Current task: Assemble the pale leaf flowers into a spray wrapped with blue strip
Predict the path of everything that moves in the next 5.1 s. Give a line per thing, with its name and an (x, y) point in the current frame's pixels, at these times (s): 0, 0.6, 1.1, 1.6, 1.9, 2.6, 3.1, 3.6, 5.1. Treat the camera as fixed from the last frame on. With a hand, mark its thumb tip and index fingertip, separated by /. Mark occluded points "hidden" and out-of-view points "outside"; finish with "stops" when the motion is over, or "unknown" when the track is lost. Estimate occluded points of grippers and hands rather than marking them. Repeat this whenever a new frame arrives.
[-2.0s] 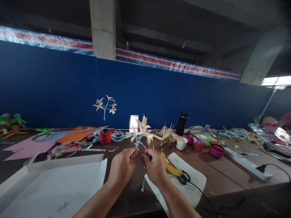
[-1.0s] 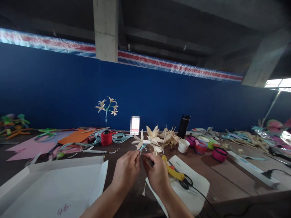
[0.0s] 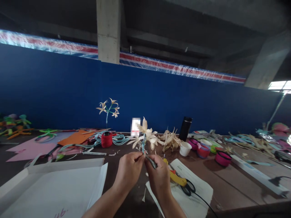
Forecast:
pale leaf flower spray: (144, 137) (149, 138) (154, 144) (154, 145) (153, 141) (148, 134) (146, 140) (145, 133) (147, 131)
light blue wrapping strip: (151, 161) (151, 159) (150, 157) (150, 160) (150, 157) (146, 144) stops
left hand: (144, 155)/(147, 161) (142, 154)/(146, 156) (141, 158)/(145, 156) (141, 158)/(144, 153) (141, 153)/(144, 149) (138, 141)/(140, 140) (138, 146)/(140, 143) (138, 142)/(140, 143) (141, 141)/(142, 143)
right hand: (147, 158)/(145, 158) (147, 158)/(143, 156) (147, 156)/(144, 156) (146, 159)/(142, 156) (146, 155)/(143, 151) (143, 143)/(140, 140) (142, 147)/(139, 143) (144, 143)/(141, 140) (146, 143)/(144, 142)

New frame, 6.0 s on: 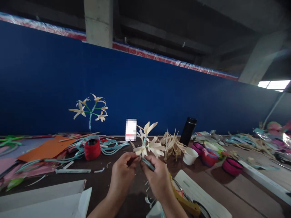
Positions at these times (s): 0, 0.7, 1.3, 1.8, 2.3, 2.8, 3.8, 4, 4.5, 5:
light blue wrapping strip: (148, 163) (150, 163) (151, 186) (149, 191) (148, 193) (149, 191) (144, 197) (143, 196) (142, 197) (154, 192)
right hand: (142, 162)/(141, 160) (144, 159)/(141, 154) (142, 159)/(141, 161) (142, 160)/(138, 159) (140, 163)/(139, 162) (142, 160)/(141, 163) (143, 160)/(139, 161) (143, 160)/(140, 160) (142, 161)/(140, 162) (144, 160)/(142, 162)

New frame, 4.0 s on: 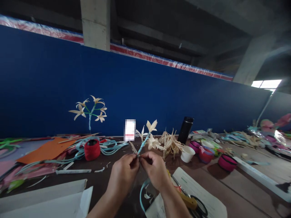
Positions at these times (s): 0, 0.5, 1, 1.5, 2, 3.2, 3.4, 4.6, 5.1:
pale leaf flower spray: (148, 137) (148, 139) (147, 140) (148, 142) (144, 139) (140, 139) (141, 139) (145, 148) (148, 152)
light blue wrapping strip: (142, 191) (141, 192) (152, 187) (156, 200) (150, 187) (151, 196) (152, 199) (145, 171) (143, 176)
left hand: (136, 160)/(139, 158) (135, 159)/(138, 156) (137, 157)/(139, 154) (137, 157)/(138, 156) (136, 157)/(136, 156) (134, 159)/(137, 157) (134, 159)/(136, 155) (129, 165)/(133, 161) (129, 170)/(131, 168)
right hand: (142, 158)/(139, 158) (141, 159)/(139, 160) (143, 158)/(141, 160) (144, 159)/(142, 161) (142, 158)/(140, 160) (141, 160)/(137, 158) (141, 161)/(137, 158) (137, 168)/(133, 163) (136, 172)/(134, 172)

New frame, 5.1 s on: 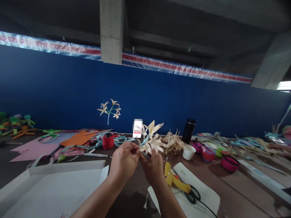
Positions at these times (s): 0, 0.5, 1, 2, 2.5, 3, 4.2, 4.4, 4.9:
pale leaf flower spray: (150, 140) (135, 131) (138, 131) (135, 144) (128, 145) (133, 147) (141, 150) (141, 150) (136, 146)
light blue wrapping strip: (146, 156) (146, 155) (148, 157) (148, 162) (150, 191) (147, 178) (148, 189) stops
left hand: (136, 150)/(138, 150) (139, 153)/(140, 151) (141, 153)/(143, 153) (131, 155)/(135, 160) (127, 155)/(133, 157) (130, 155)/(131, 164) (135, 159)/(140, 164) (134, 158)/(140, 161) (132, 158)/(139, 157)
right hand: (141, 152)/(140, 153) (139, 155)/(139, 156) (139, 157)/(138, 157) (139, 157)/(135, 156) (135, 158)/(130, 156) (135, 156)/(130, 155) (141, 161)/(138, 158) stops

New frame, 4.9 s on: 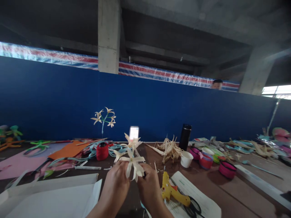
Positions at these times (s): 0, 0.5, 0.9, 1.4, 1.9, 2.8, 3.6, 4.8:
pale leaf flower spray: (131, 156) (135, 156) (133, 153) (128, 149) (129, 144) (137, 144) (139, 143) (141, 141)
light blue wrapping strip: (143, 205) (143, 206) (143, 206) (143, 209) (150, 214) outside outside outside
left hand: (127, 170)/(134, 168) (130, 169)/(135, 167) (130, 165)/(135, 162) (130, 162)/(132, 166) unknown
right hand: (136, 172)/(132, 169) (137, 173)/(132, 167) (136, 169)/(133, 166) (139, 167)/(135, 162) (142, 167)/(138, 163) (138, 172)/(138, 173) (139, 173)/(138, 173) (139, 172)/(139, 170)

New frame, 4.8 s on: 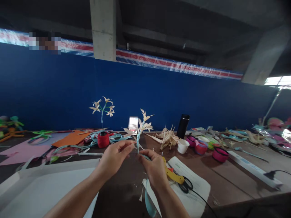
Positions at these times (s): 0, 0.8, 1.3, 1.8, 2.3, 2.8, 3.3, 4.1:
pale leaf flower spray: (140, 128) (137, 132) (140, 132) (136, 132) (134, 126) (129, 124) (132, 137) (125, 137)
light blue wrapping strip: (148, 199) (147, 198) (145, 197) (143, 192) (140, 180) (147, 164) (145, 163) (146, 166)
left hand: (134, 146)/(136, 145) (134, 159)/(135, 163) (132, 158)/(134, 156) (130, 153)/(133, 149) (133, 150)/(135, 152) (133, 140)/(131, 146) (135, 149)/(132, 155) (135, 149)/(134, 153)
right hand: (138, 155)/(138, 154) (136, 156)/(135, 157) (135, 155)/(133, 155) (133, 156)/(133, 158) (134, 152)/(135, 155) (134, 144)/(135, 148) (136, 150)/(137, 154) (136, 150)/(138, 154)

